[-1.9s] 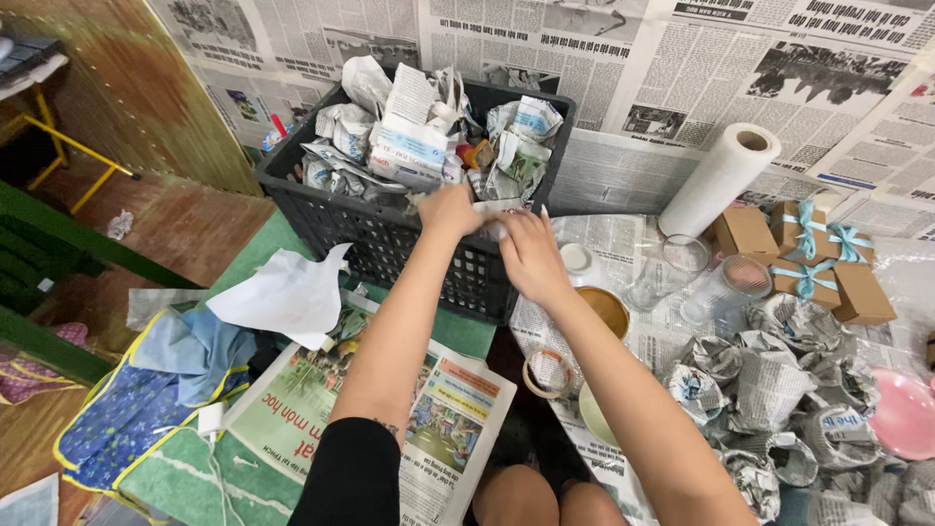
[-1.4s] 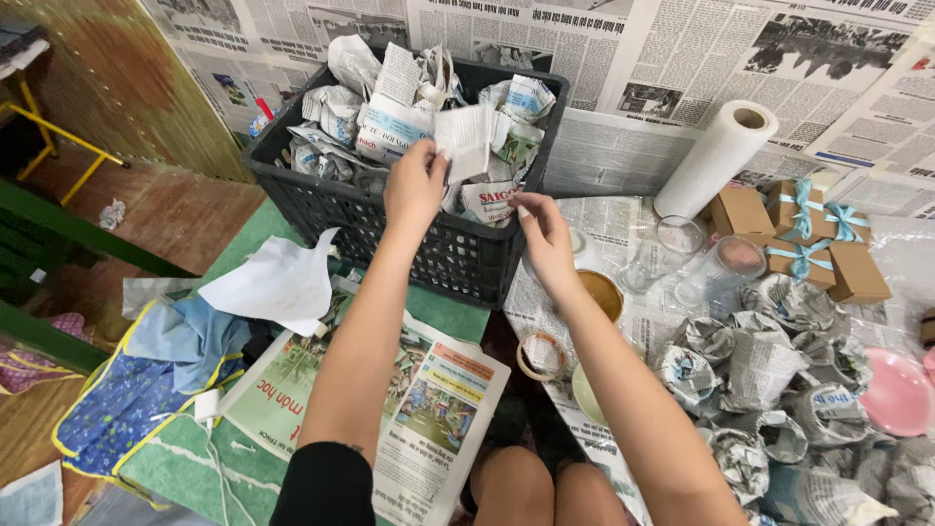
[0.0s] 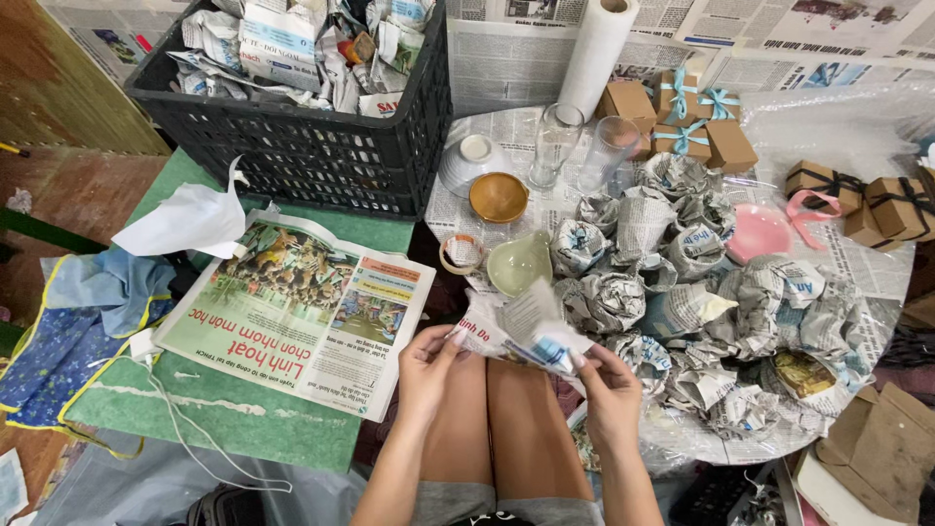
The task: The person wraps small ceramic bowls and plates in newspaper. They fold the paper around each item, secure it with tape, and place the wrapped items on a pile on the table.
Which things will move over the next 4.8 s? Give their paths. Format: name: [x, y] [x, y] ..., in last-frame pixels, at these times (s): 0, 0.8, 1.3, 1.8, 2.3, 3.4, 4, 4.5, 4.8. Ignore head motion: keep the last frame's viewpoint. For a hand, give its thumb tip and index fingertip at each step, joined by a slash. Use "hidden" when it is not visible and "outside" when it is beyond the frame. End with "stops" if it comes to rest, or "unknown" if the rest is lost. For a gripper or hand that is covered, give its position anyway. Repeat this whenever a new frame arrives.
small newspaper sheet with blue panel: [519, 327] [487, 349] [519, 344] [506, 358] [489, 376] [511, 380] [516, 391] [517, 383] [506, 412]
brown ceramic bowl: [498, 197] [498, 197] [498, 197] [498, 197] [498, 197] [498, 197] [496, 197] [512, 237] [528, 356]
left hand: [460, 340]/[461, 330] [530, 389]/[515, 364] [500, 382]/[501, 374] [407, 333]/[405, 333] [427, 341]/[424, 340] [456, 288]/[437, 257] [487, 224]/[496, 219] [490, 278]/[508, 273] [497, 393]/[518, 389]
right hand: [580, 361]/[585, 347] [538, 376]/[538, 365] [542, 384]/[543, 372] [607, 369]/[605, 362] [558, 383]/[545, 366] [582, 390]/[579, 372] [573, 399]/[569, 380] [576, 395]/[572, 380] [582, 409]/[576, 388]

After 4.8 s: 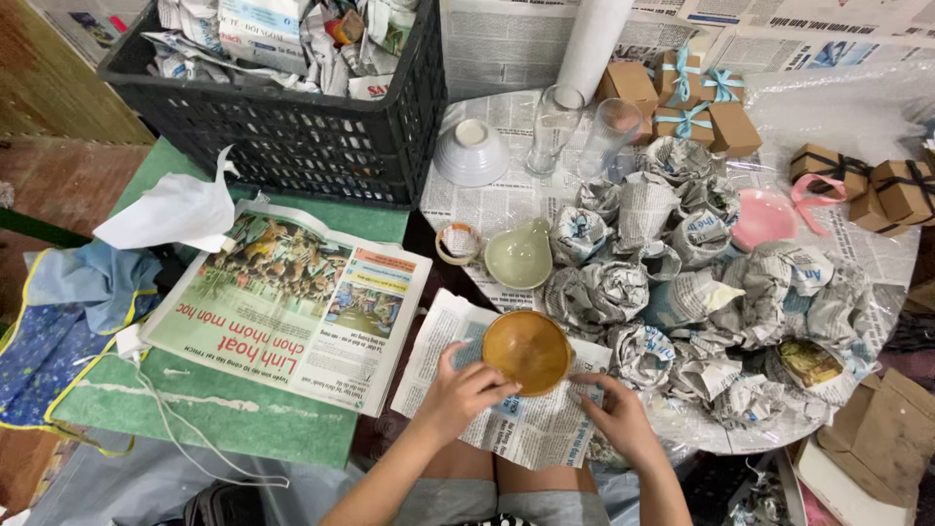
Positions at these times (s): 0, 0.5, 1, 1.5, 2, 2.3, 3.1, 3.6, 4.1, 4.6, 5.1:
small newspaper sheet with blue panel: [504, 409] [476, 377] [471, 395] [464, 396] [461, 399] [461, 395] [459, 392] [456, 390] [465, 404] [490, 398] [498, 395]
brown ceramic bowl: [526, 352] [538, 405] [524, 424] [523, 423] [513, 418] [510, 416] [508, 420] [508, 421] [516, 426] [523, 415] [527, 415]
left hand: [494, 390]/[516, 387] [505, 441]/[526, 435] [489, 457]/[515, 449] [489, 456]/[515, 452] [482, 458]/[508, 451] [473, 447]/[500, 446] [469, 445]/[497, 447] [483, 456]/[506, 449] [436, 410]/[437, 395] [513, 477]/[513, 426] [503, 452]/[496, 435]
right hand: [581, 405]/[575, 384] [589, 415]/[604, 368] [601, 418]/[625, 373] [589, 435]/[602, 395] [557, 444]/[564, 419] [543, 467]/[547, 435] [553, 460]/[543, 450] [529, 476]/[520, 445] [537, 461]/[524, 444] [536, 469]/[524, 451] [530, 469]/[510, 439]

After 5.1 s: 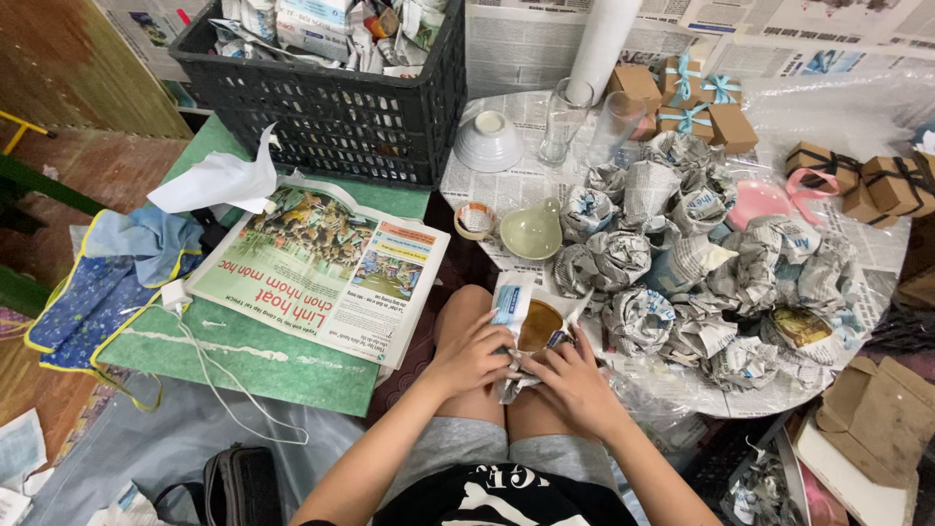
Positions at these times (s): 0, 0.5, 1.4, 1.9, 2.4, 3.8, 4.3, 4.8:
small newspaper sheet with blue panel: [511, 319] [471, 331] [483, 301] [480, 301] [489, 348] [471, 370] stops
brown ceramic bowl: [538, 327] [503, 324] [516, 314] [507, 292] hidden hidden [498, 337] [498, 337]
large crumpled newspaper sheet with blue headline: [313, 28] [313, 28] outside [443, 182] [479, 281] [533, 314] [554, 306] [554, 328]
left hand: [513, 377]/[507, 363] [466, 300]/[470, 305] [353, 24]/[329, 5] [414, 204]/[398, 199] [451, 299]/[444, 279] [518, 346]/[498, 293] [467, 322]/[468, 298] [451, 338]/[448, 337]
right hand: [537, 387]/[521, 356] [523, 376]/[499, 367] [519, 353]/[513, 350] [526, 354]/[510, 342] [522, 365]/[510, 346] [548, 344]/[548, 342] [624, 337]/[622, 331] [671, 333]/[672, 330]

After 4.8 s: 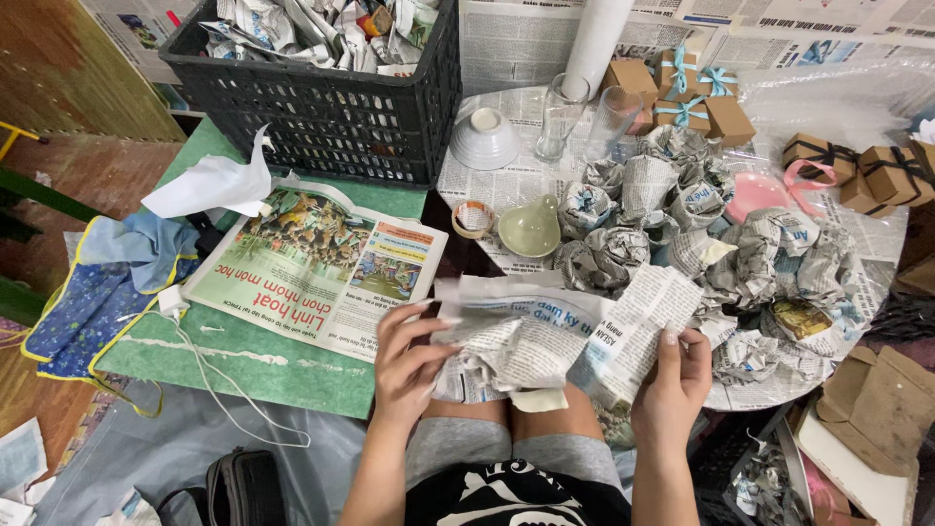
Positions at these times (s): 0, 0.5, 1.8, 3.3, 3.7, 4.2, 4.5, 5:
large crumpled newspaper sheet with blue headline: [555, 339] [521, 351] [570, 366] [509, 376] [510, 371] [515, 301] [507, 267] [506, 281]
left hand: [451, 349]/[448, 349] [414, 342]/[407, 340] [540, 425]/[550, 408] [442, 328]/[438, 329] [442, 312]/[453, 313] [446, 254]/[443, 240] [430, 249]/[447, 253] [424, 323]/[446, 275]
right hand: [673, 337]/[674, 335] [696, 374]/[661, 356] [594, 379]/[644, 325] [574, 324]/[571, 323] [586, 330]/[575, 319] [598, 273]/[597, 259] [584, 275]/[597, 261] [573, 317]/[557, 309]

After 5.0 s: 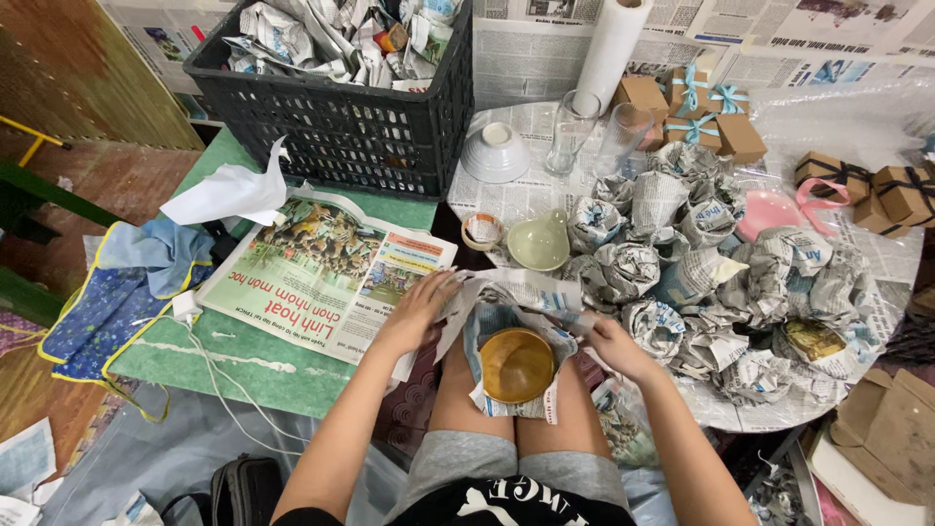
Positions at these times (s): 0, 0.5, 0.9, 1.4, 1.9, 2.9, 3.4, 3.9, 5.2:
small newspaper sheet with blue panel: [504, 324] [504, 324] [504, 324] [504, 324] [504, 324] [504, 324] [502, 415] hidden hidden
brown ceramic bowl: [517, 365] [517, 365] [517, 365] [517, 365] [517, 365] [517, 365] [511, 401] hidden hidden
large crumpled newspaper sheet with blue headline: [514, 292] [516, 270] [512, 279] [504, 270] [509, 256] [511, 312] [512, 363] [480, 377] [500, 341]
left hand: [431, 333]/[455, 285] [433, 274]/[436, 260] [446, 289]/[443, 265] [448, 267]/[438, 254] [444, 285]/[437, 269] [451, 357]/[452, 334] [443, 398]/[454, 358] [441, 369]/[450, 370] [494, 377]/[484, 342]
right hand: [581, 330]/[565, 322] [596, 302]/[593, 283] [578, 301]/[574, 285] [573, 275]/[577, 266] [562, 305]/[562, 287] [574, 380]/[565, 358] [631, 362]/[566, 372] [540, 383]/[541, 345] [513, 372]/[507, 340]

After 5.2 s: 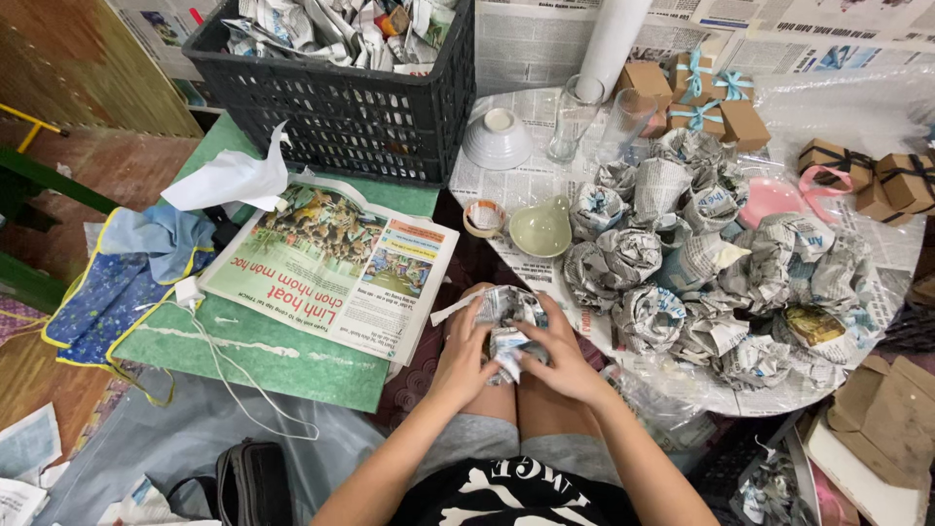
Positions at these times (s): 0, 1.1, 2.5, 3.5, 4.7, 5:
large crumpled newspaper sheet with blue headline: [507, 327] [504, 328] [504, 314] [512, 313] stops
left hand: [501, 363]/[491, 328] [484, 330]/[477, 303] [491, 397]/[485, 326] [499, 350]/[492, 341] [504, 330]/[496, 325] [494, 313]/[488, 316]
right hand: [520, 357]/[514, 326] [516, 336]/[517, 316] [527, 328]/[539, 304] [520, 331]/[546, 287] [525, 364]/[542, 309] [554, 343]/[543, 309]

